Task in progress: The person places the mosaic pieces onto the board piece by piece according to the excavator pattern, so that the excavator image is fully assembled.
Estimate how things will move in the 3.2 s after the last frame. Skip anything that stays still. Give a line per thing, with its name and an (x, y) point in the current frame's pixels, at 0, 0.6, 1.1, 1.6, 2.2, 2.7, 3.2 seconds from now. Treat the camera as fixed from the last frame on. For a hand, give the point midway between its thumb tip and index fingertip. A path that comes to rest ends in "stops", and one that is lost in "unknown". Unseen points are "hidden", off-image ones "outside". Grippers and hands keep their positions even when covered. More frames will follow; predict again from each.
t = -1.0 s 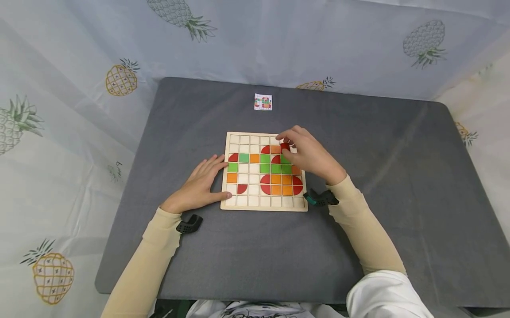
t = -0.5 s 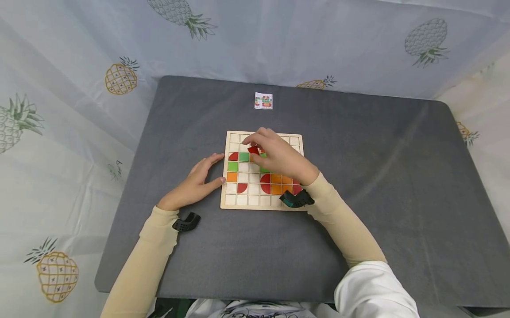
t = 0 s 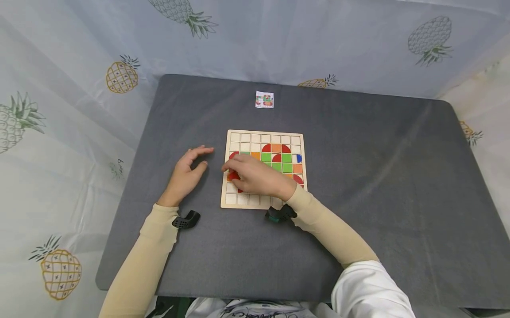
red quarter-circle mosaic piece: (233, 176) (230, 184) stops
left hand: (208, 156) (216, 166) stops
right hand: (226, 176) (223, 183) (226, 187) (226, 189) (235, 185) (230, 191) (244, 167)

